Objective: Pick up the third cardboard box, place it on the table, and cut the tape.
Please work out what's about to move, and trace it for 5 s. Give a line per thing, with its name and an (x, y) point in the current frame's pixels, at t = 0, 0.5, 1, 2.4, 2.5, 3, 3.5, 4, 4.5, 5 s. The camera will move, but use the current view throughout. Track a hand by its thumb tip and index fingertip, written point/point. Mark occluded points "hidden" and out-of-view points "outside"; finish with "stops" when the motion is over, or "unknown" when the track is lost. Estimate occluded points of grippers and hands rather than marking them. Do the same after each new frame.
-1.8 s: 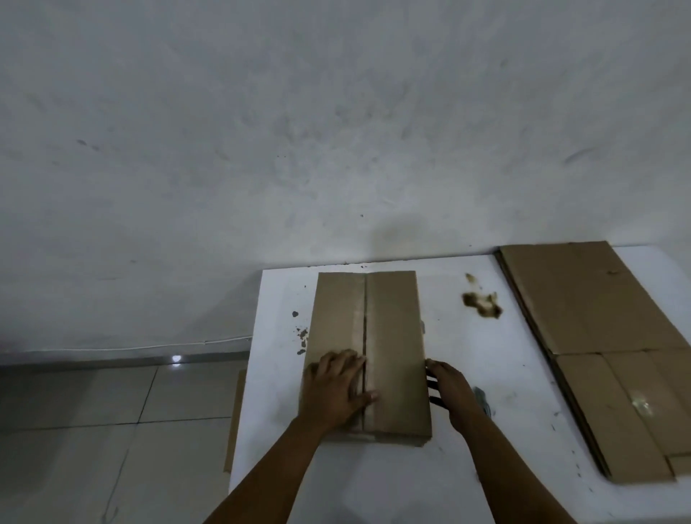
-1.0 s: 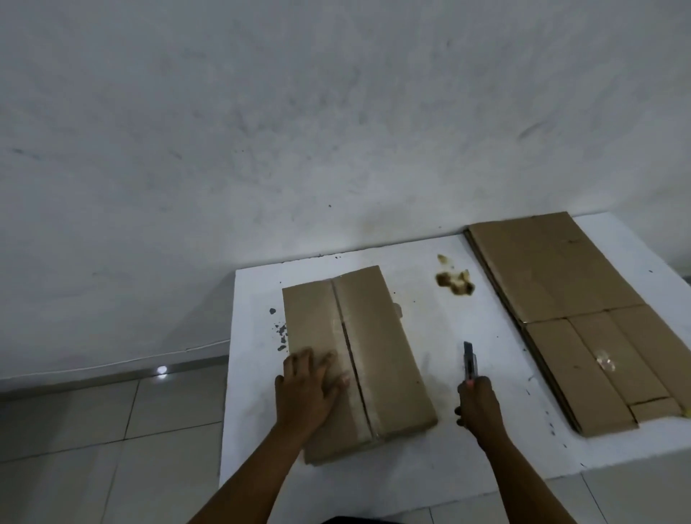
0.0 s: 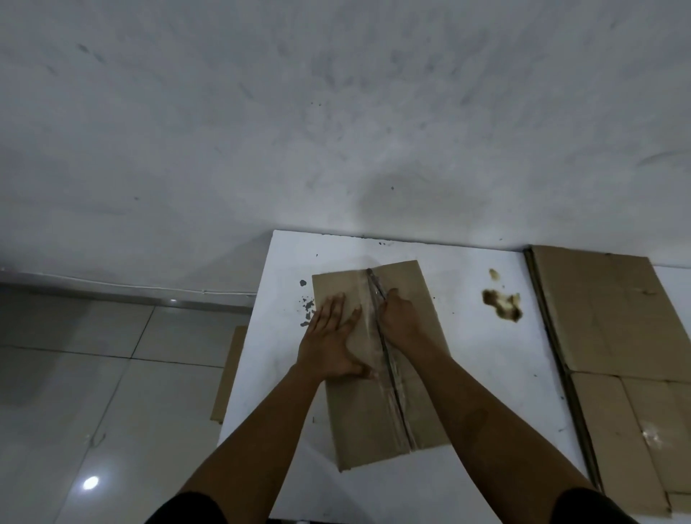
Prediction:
gray and pink utility knife: (380, 294) (375, 287) (377, 298) (380, 309) (383, 318) (394, 367) (410, 423) (408, 433) (417, 473) (432, 520)
left hand: (376, 371)/(356, 301) (378, 371)/(357, 302) (379, 372)/(357, 303) (378, 372)/(357, 302) (378, 372)/(357, 303) (377, 371)/(356, 303) (375, 373)/(357, 304) (383, 407)/(366, 363) (381, 406)/(369, 356) (382, 408)/(370, 356)
right hand: (387, 303)/(388, 304) (373, 303)/(380, 298) (379, 315)/(383, 312) (381, 324)/(385, 316) (383, 335)/(387, 322) (393, 377)/(397, 367) (418, 440)/(419, 436) (415, 447)/(417, 444) (427, 483)/(432, 481) outside/(449, 519)

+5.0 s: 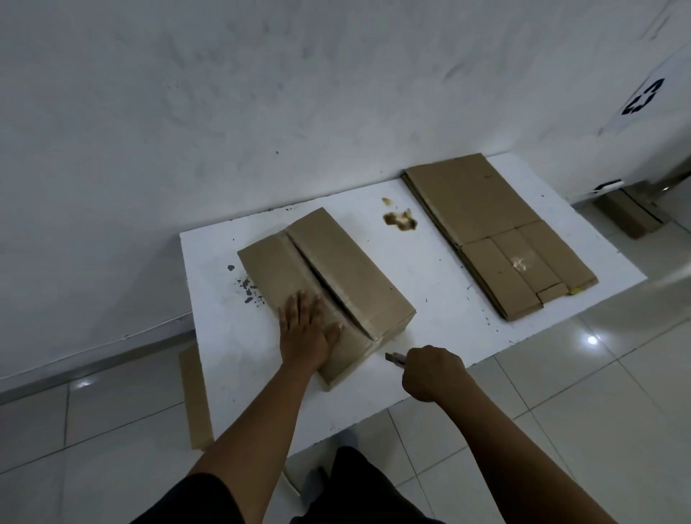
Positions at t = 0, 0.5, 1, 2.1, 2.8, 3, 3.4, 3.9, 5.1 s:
brown cardboard box with yellow printed interior: (327, 293) (328, 292) (318, 295) (277, 299) (279, 288) stops
gray and pink utility knife: (401, 362) (382, 303) (378, 273) (359, 268) (367, 275) (365, 274) (380, 279) (367, 271) (373, 292)
left hand: (340, 320)/(315, 293) (335, 310)/(317, 293) (331, 257)/(302, 266) (347, 269)/(322, 266) (334, 289)/(325, 276) (337, 285)/(332, 272) (332, 264)/(312, 253) (339, 269)/(319, 241) (331, 276)/(320, 242)
right hand: (412, 367)/(414, 365) (385, 311)/(393, 320) (379, 282)/(382, 289) (363, 274)/(364, 286) (373, 276)/(379, 287) (370, 274)/(378, 284) (386, 281)/(392, 295) (373, 274)/(375, 290) (380, 294)/(381, 310)

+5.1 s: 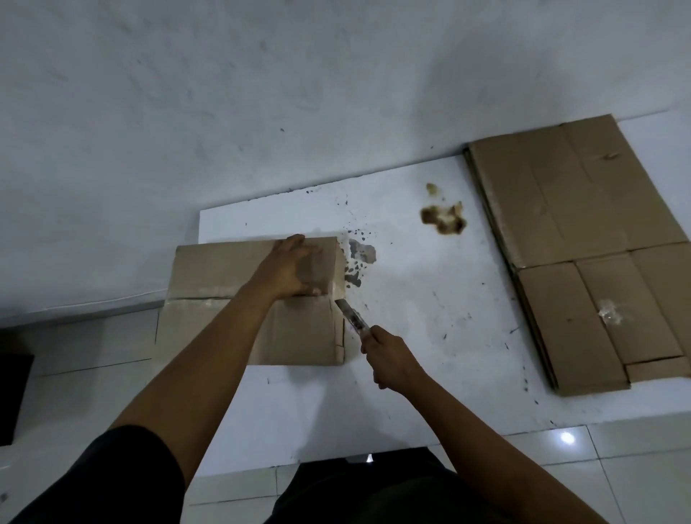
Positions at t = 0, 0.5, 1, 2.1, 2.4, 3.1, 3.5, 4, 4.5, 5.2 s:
brown cardboard box with yellow printed interior: (254, 301) (253, 302) (253, 301) (255, 305) (244, 299) (260, 298) (266, 291) (247, 309) (250, 315) (251, 317)
gray and pink utility knife: (360, 325) (352, 300) (351, 300) (356, 313) (370, 277) (355, 327) (375, 319) (363, 311) (336, 373) (335, 367)
left hand: (319, 293)/(317, 248) (311, 293)/(318, 252) (311, 291)/(317, 254) (262, 287)/(244, 240) (232, 283)/(212, 244) (238, 303)/(214, 284) (282, 346)/(283, 311) (298, 368)/(287, 336) (305, 359)/(303, 343) (301, 357)/(303, 343)
right hand: (367, 331)/(365, 350) (358, 310)/(353, 330) (358, 309)/(354, 329) (314, 353)/(346, 336) (336, 307)/(356, 294) (317, 368)/(344, 352) (326, 340)/(364, 337) (334, 324)/(356, 333) (339, 383)/(344, 400) (340, 370)/(347, 391)

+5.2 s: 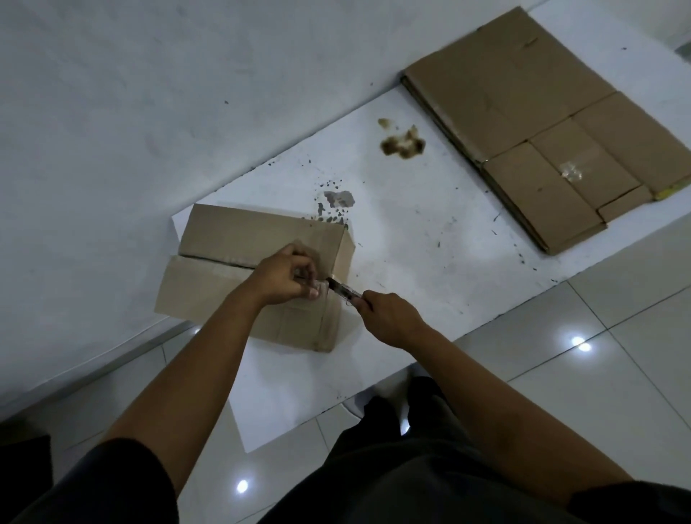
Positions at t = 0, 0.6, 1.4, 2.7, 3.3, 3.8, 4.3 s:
brown cardboard box with yellow printed interior: (257, 274) (254, 274) (254, 296) stops
gray and pink utility knife: (350, 295) (360, 289) (343, 280) (336, 300) (344, 279) (340, 279) (345, 290)
left hand: (316, 297)/(313, 283) (325, 279)/(327, 238) (335, 254)/(317, 218) (321, 280)/(321, 223) (321, 270)/(328, 233) (322, 272)/(329, 234) (323, 277)/(330, 246)
right hand: (355, 295)/(368, 313) (365, 291)/(369, 314) (360, 286)/(368, 301) (357, 304)/(367, 320) (364, 284)/(368, 302) (359, 284)/(365, 305) (364, 292)/(367, 316)

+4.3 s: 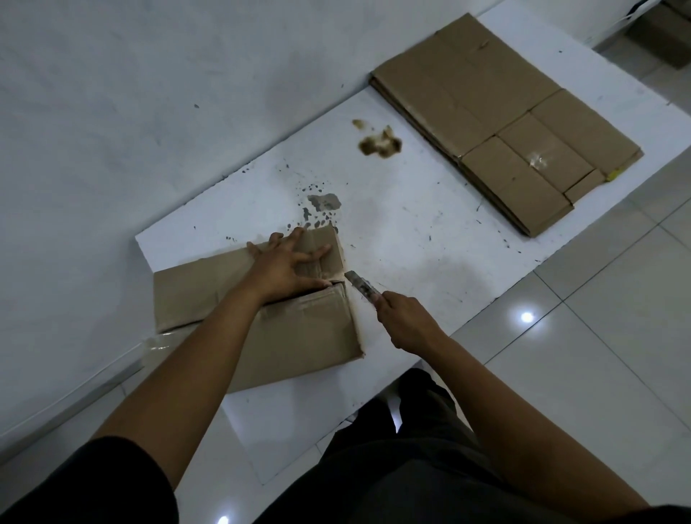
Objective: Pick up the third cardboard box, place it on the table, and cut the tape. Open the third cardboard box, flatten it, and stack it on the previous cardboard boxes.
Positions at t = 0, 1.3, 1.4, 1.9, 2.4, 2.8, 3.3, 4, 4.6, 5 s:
brown cardboard box with yellow printed interior: (254, 311) (288, 315) (287, 310) (300, 298) (290, 299) (281, 303) (297, 295) (288, 292) (279, 282) (276, 280)
gray and pink utility knife: (369, 292) (410, 267) (411, 263) (421, 294) stops
left hand: (330, 283)/(330, 250) (288, 218)/(260, 216) (273, 216)/(246, 222) (256, 213)/(228, 235) (222, 213)/(212, 243) (162, 222)/(157, 220) (239, 282)/(205, 255) (181, 204)/(181, 225) (257, 252)/(214, 202) (248, 253)/(209, 207)
right hand: (376, 292)/(381, 316) (403, 273)/(409, 265) (405, 271)/(413, 264) (331, 283)/(344, 248) (289, 302)/(336, 236) (299, 268)/(318, 220) (379, 235)/(366, 191) (336, 294)/(333, 270) (337, 268)/(330, 264) (289, 329)/(288, 304)

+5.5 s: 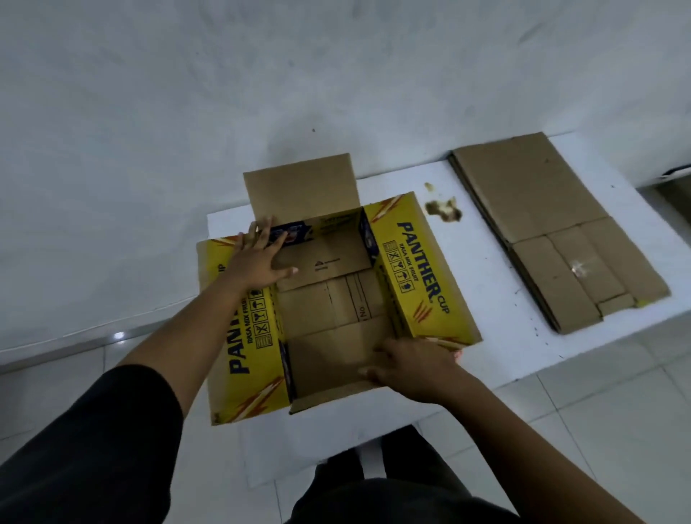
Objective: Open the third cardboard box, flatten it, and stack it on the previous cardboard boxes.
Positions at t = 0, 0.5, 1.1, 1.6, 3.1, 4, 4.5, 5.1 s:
brown cardboard box with yellow printed interior: (333, 307) (327, 320) (327, 320) (346, 308) (378, 295) (354, 294) (358, 289) (350, 286)
left hand: (296, 270)/(284, 231) (282, 279)/(266, 242) (350, 248)/(325, 241) (385, 232)/(350, 220) (373, 167)/(331, 161) (386, 192)/(348, 160) (389, 195)/(343, 170) (398, 200)/(342, 170)
right hand: (360, 365)/(376, 350) (381, 328)/(415, 299) (399, 299)/(415, 272) (408, 257)/(420, 238) (434, 227)/(402, 218) (383, 241)/(351, 247) (422, 326)/(412, 341) (382, 155)/(355, 169)

